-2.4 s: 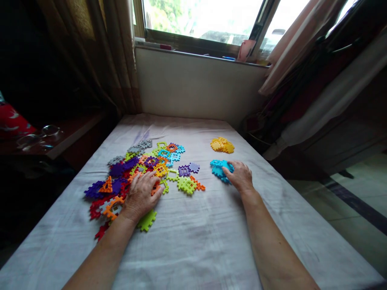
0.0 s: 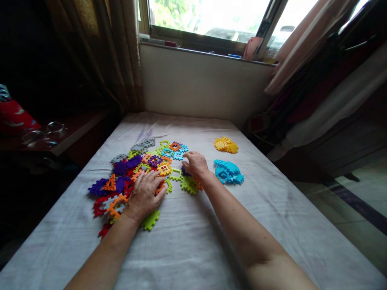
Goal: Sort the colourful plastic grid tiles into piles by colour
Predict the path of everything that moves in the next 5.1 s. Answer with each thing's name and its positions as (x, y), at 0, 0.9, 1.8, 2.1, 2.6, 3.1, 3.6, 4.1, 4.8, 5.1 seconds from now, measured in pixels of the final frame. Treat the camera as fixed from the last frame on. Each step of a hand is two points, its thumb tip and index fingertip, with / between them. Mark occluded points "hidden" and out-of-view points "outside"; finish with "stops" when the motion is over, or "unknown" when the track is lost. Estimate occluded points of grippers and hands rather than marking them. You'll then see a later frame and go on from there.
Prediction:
blue square grid tile: (178, 155) (229, 168) hidden hidden hidden hidden hidden hidden hidden hidden
blue ring tile: (167, 152) (167, 152) (167, 152) (167, 152) (169, 153) (207, 163) (212, 170) stops
small blue tile: (184, 148) (184, 148) (184, 148) (184, 148) (184, 148) (184, 148) (184, 149) (185, 149) (194, 156) (201, 154)
left hand: (165, 187)/(165, 181) (164, 187)/(165, 181) (152, 162)/(158, 164) (161, 155)/(157, 155) (173, 156)/(168, 156) (208, 168)/(206, 166) (193, 157)/(192, 154) (182, 154)/(181, 152) (192, 158)/(190, 157) (200, 153)/(199, 154)
right hand: (183, 162)/(182, 158) (225, 169)/(232, 162) (244, 178)/(244, 173) (250, 178)/(248, 173) stops

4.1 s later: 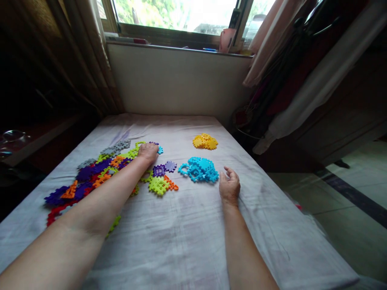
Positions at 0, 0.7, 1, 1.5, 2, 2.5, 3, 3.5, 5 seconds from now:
small blue tile: (160, 150) (168, 156) (173, 153) hidden hidden hidden hidden hidden hidden
pile of blue tiles: (202, 170) (202, 170) (202, 170) (199, 169) (193, 167) (183, 154) (172, 139) (174, 135) (176, 140)
left hand: (157, 155)/(157, 152) (166, 158)/(166, 158) (173, 153)/(173, 154) (183, 171)/(184, 163) (169, 176)/(171, 169) (164, 172)/(166, 168) (157, 170)/(160, 166) (158, 170)/(160, 167) (123, 156)/(137, 153)
right hand: (222, 173)/(222, 168) (222, 172)/(222, 167) (222, 172)/(222, 167) (215, 173)/(215, 165) (185, 175)/(196, 157) (176, 160)/(185, 149) (167, 143)/(175, 136) (171, 136)/(179, 130) (154, 190)/(153, 181)

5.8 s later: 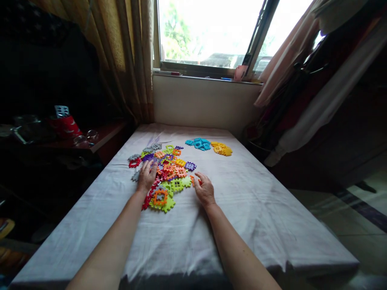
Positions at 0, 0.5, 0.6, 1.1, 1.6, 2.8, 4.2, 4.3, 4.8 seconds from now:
orange ring tile: (160, 197) (163, 190) (162, 187) (162, 189) (155, 181) (150, 177) hidden hidden hidden
green window tile: (177, 185) (177, 185) (177, 185) (177, 182) (179, 180) (213, 178) stops
green frame tile: hidden hidden hidden hidden hidden (158, 194) (159, 196) (161, 194) (220, 170)
left hand: (154, 165)/(153, 161) (169, 199)/(164, 177) (169, 195)/(163, 175) (166, 194)/(164, 179) (156, 182)/(156, 180) (152, 182)/(151, 182) stops
right hand: (195, 179)/(193, 174) (201, 181)/(199, 178) (202, 183)/(198, 179) (180, 190)/(175, 179) (180, 185)/(177, 184) (189, 183)/(185, 182) (162, 200)/(161, 198) (163, 198)/(161, 197) (220, 172)/(218, 172)

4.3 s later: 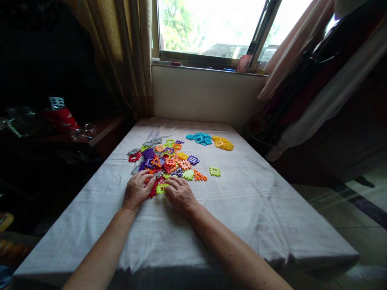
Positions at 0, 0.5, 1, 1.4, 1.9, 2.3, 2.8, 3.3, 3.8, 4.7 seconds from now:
green frame tile: (161, 188) (221, 165) (217, 169) (226, 172) (226, 172) (226, 172) hidden hidden hidden hidden
green solid square tile: (188, 175) (188, 175) (188, 175) (188, 175) (186, 177) (197, 171) (223, 171) (225, 171) (225, 171) hidden
green square grid tile: (173, 188) (173, 188) (173, 188) (173, 188) (173, 188) (173, 188) (173, 188) (172, 187) (194, 180) (221, 170)
right hand: (164, 192)/(162, 191) (221, 167)/(219, 166) (210, 174)/(209, 170) (199, 174)/(199, 169) (186, 183)/(186, 176) (196, 176)/(197, 169) (220, 171)/(223, 168) (167, 196)/(174, 183) (197, 185)/(194, 176) (178, 185)/(180, 180)

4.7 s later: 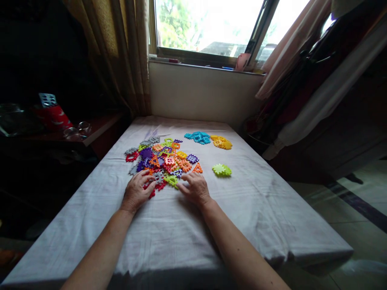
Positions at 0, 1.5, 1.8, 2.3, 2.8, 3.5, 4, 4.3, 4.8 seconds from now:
orange window tile: (184, 165) (181, 164) (181, 171) (163, 177) (156, 175) stops
bunch of green tiles: hidden hidden hidden hidden (168, 167) (170, 167) (171, 169) (171, 169) (201, 157)
left hand: (154, 181)/(154, 179) (156, 176)/(156, 172) (152, 173)/(153, 170) (159, 179)/(160, 171) (154, 184)/(158, 178) (152, 181)/(153, 177) stops
right hand: (178, 184)/(180, 179) (182, 173)/(181, 165) (178, 181)/(176, 172) (170, 182)/(164, 179) (170, 182)/(169, 174) (167, 183)/(166, 177) (167, 185)/(169, 176) (167, 185)/(169, 178) (198, 163)/(202, 160)

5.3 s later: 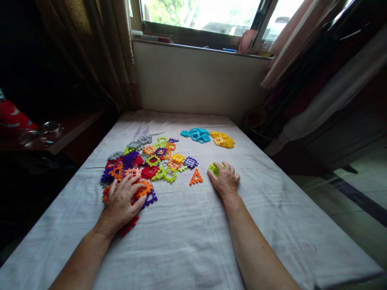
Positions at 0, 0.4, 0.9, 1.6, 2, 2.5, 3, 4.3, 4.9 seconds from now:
orange triangle tile: (196, 178) (196, 178) (162, 196) stops
green arch frame tile: (170, 175) (170, 175) (170, 175) (168, 179) (180, 172) (219, 161) (221, 164) hidden hidden
green triangle frame tile: (160, 173) (160, 173) (160, 173) (160, 173) (160, 173) (160, 173) (160, 173) (192, 165) (229, 167)
left hand: (143, 195)/(144, 188) (144, 195)/(145, 188) (146, 195)/(147, 187) (155, 203)/(159, 192) stops
right hand: (210, 170)/(213, 165) (206, 162)/(210, 156) (170, 190)/(167, 189) (171, 182)/(171, 180) (186, 170)/(183, 171) (226, 158)/(224, 159) (228, 161)/(227, 160) (199, 162)/(196, 163) (239, 164)/(236, 163)

